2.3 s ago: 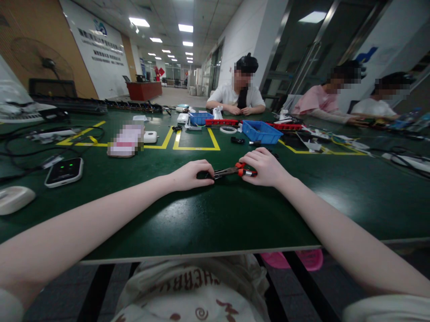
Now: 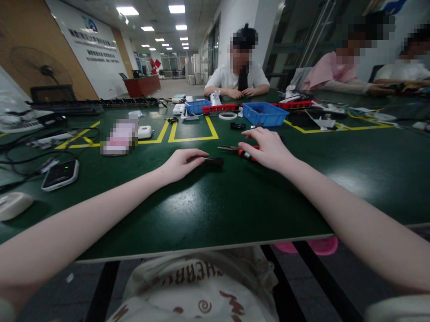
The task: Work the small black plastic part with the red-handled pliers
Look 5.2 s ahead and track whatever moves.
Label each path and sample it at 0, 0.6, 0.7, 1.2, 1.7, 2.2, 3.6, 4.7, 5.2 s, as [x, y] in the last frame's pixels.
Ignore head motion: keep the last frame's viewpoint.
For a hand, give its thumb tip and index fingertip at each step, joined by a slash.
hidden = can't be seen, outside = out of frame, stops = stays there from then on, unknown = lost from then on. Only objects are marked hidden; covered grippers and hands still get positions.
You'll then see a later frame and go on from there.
small black plastic part: [213, 163] [207, 158] [206, 158] [212, 163] [207, 168] [205, 165] stops
left hand: [204, 159]/[209, 156] [201, 152]/[203, 155] [201, 151]/[202, 155] [205, 164]/[205, 160] [197, 163]/[200, 162] [206, 162]/[202, 160] [208, 175]/[207, 166] stops
right hand: [239, 143]/[240, 136] [230, 154]/[228, 140] [225, 155]/[220, 145] [212, 166]/[209, 165] [209, 168]/[205, 165] [208, 162]/[203, 165] [207, 167]/[209, 169] [205, 166]/[208, 169] [207, 163]/[211, 166]

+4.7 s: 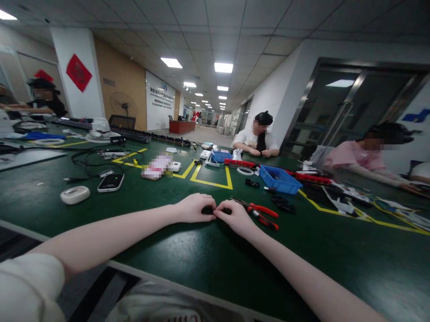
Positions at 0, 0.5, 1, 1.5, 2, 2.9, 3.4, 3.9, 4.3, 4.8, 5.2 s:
red-handled needle-nose pliers: [255, 211] [255, 211] [255, 211] [255, 211] [255, 211] [255, 211] [255, 211] [255, 211] [251, 208] [234, 203] [237, 201]
small black plastic part: [212, 210] [212, 210] [212, 210] [211, 210] [211, 210] [211, 210] [211, 211] [211, 211] [211, 205] [210, 203] [209, 201]
left hand: [214, 218]/[213, 212] [215, 218]/[215, 212] [213, 218]/[215, 213] [212, 218]/[214, 213] [212, 219]/[214, 214] [213, 219]/[213, 212] [214, 219]/[213, 213] [214, 219]/[213, 213] [209, 207]/[212, 204] [208, 207]/[211, 204] [206, 204]/[207, 202]
right hand: [215, 211]/[216, 215] [217, 209]/[219, 213] [218, 213]/[218, 215] [219, 213]/[219, 214] [218, 213]/[218, 215] [214, 212]/[216, 215] [218, 212]/[217, 215] [218, 213]/[217, 214] [239, 213]/[245, 203] [230, 207]/[226, 197] [232, 203]/[239, 201]

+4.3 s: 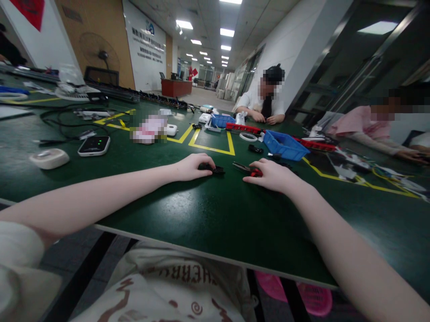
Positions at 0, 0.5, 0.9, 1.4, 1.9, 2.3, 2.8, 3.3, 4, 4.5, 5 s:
red-handled needle-nose pliers: [257, 174] [240, 169] [242, 166] [240, 166] [238, 168] stops
right hand: [244, 178]/[249, 169] [234, 172]/[230, 162] [236, 168]/[243, 166] [235, 170]/[240, 161] [234, 174]/[239, 163] [235, 175]/[239, 165] [235, 176]/[236, 164] [234, 176]/[238, 167] stops

